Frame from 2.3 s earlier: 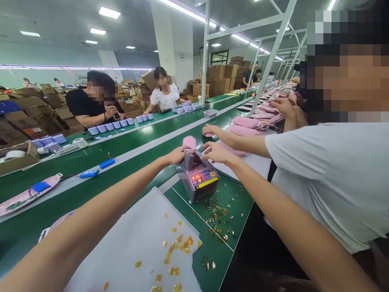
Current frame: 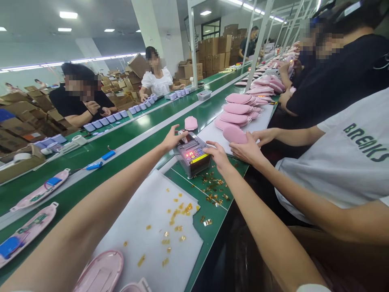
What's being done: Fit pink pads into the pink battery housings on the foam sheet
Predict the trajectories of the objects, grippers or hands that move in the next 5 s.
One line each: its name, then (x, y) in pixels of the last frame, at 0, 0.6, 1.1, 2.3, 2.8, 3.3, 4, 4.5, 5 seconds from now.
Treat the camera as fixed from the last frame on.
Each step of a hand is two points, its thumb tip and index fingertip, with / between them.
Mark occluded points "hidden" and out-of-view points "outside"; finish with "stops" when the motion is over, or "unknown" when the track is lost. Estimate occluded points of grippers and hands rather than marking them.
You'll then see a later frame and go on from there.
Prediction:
left hand: (189, 132)/(180, 126) (182, 126)/(180, 128) (131, 138)/(137, 137) (124, 167)/(121, 165) (123, 173)/(126, 169) (161, 177)/(169, 173) (135, 187)/(143, 184) (145, 185)/(152, 183) (156, 186)/(164, 185)
right hand: (204, 150)/(206, 144) (207, 159)/(215, 159) (200, 166)/(211, 162) (215, 156)/(221, 157) (206, 156)/(217, 158) unknown

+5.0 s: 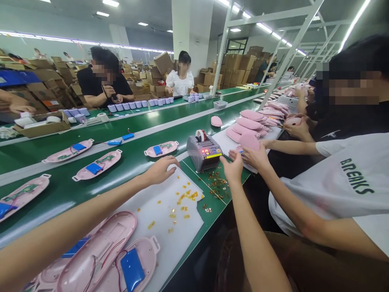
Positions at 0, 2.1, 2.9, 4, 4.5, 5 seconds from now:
pink housing with blue battery: (162, 149) (162, 149) (162, 149) (162, 149) (181, 140) hidden
left hand: (175, 167)/(179, 169) (205, 131)/(203, 127) (204, 131)/(201, 128) (172, 136)/(173, 134) (177, 140)/(174, 137) unknown
right hand: (221, 156)/(228, 153) (223, 159)/(224, 162) (205, 189)/(208, 184) (208, 148)/(216, 144) (223, 146)/(226, 145) (227, 150)/(231, 150)

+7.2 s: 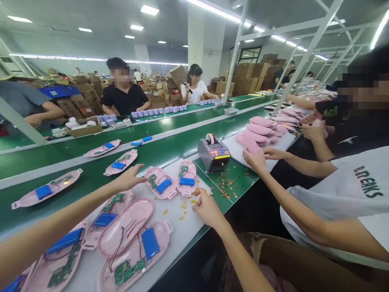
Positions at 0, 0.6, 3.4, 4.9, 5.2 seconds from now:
pink housing with blue battery: (47, 189) (47, 189) outside outside outside
pink housing with blue battery: (137, 255) (137, 255) (150, 259) (150, 254) (150, 254)
left hand: (149, 178)/(145, 167) (131, 285)/(147, 237) outside (81, 275)/(83, 267) (114, 282)/(113, 278)
right hand: (196, 208)/(195, 198) (193, 208)/(199, 203) (157, 268)/(131, 281) unknown

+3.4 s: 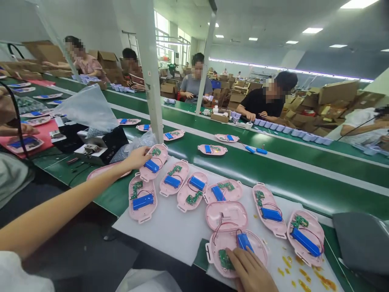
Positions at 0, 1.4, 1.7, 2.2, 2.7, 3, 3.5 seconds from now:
pink housing with blue battery: (154, 161) (162, 163) stops
pink oval pad cover with wires: (226, 216) (226, 216) (226, 216) (251, 212) (265, 238) (255, 232) (239, 217)
left hand: (152, 154)/(151, 153) (211, 211)/(206, 205) (222, 240)/(219, 234) (217, 226)/(218, 232) (236, 224)/(238, 229) (236, 225)/(234, 209) (233, 224)/(237, 216)

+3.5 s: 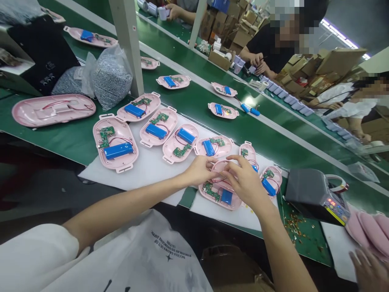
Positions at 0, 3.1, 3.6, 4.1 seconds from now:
pink housing with blue battery: (219, 194) (219, 194) (210, 190) (201, 185)
pink oval pad cover with wires: (225, 170) (285, 144) stops

